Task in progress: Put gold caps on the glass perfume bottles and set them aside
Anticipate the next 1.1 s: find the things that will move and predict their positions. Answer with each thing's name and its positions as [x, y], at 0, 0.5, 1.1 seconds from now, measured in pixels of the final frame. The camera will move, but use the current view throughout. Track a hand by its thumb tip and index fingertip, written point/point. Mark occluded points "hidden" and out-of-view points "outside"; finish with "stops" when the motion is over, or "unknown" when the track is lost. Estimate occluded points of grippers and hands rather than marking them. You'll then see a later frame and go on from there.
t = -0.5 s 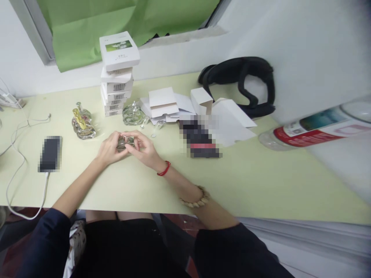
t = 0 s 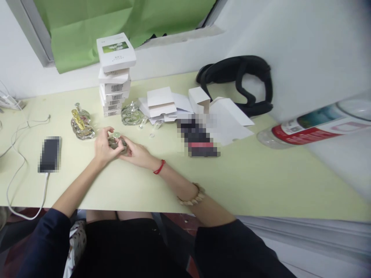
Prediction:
glass perfume bottle: [117, 144] [91, 135] [82, 124]
left hand: [118, 141]/[113, 132] [91, 135]/[90, 123] [87, 125]/[77, 115]
right hand: [117, 156]/[115, 137] [119, 157]/[114, 153] [119, 156]/[114, 153]

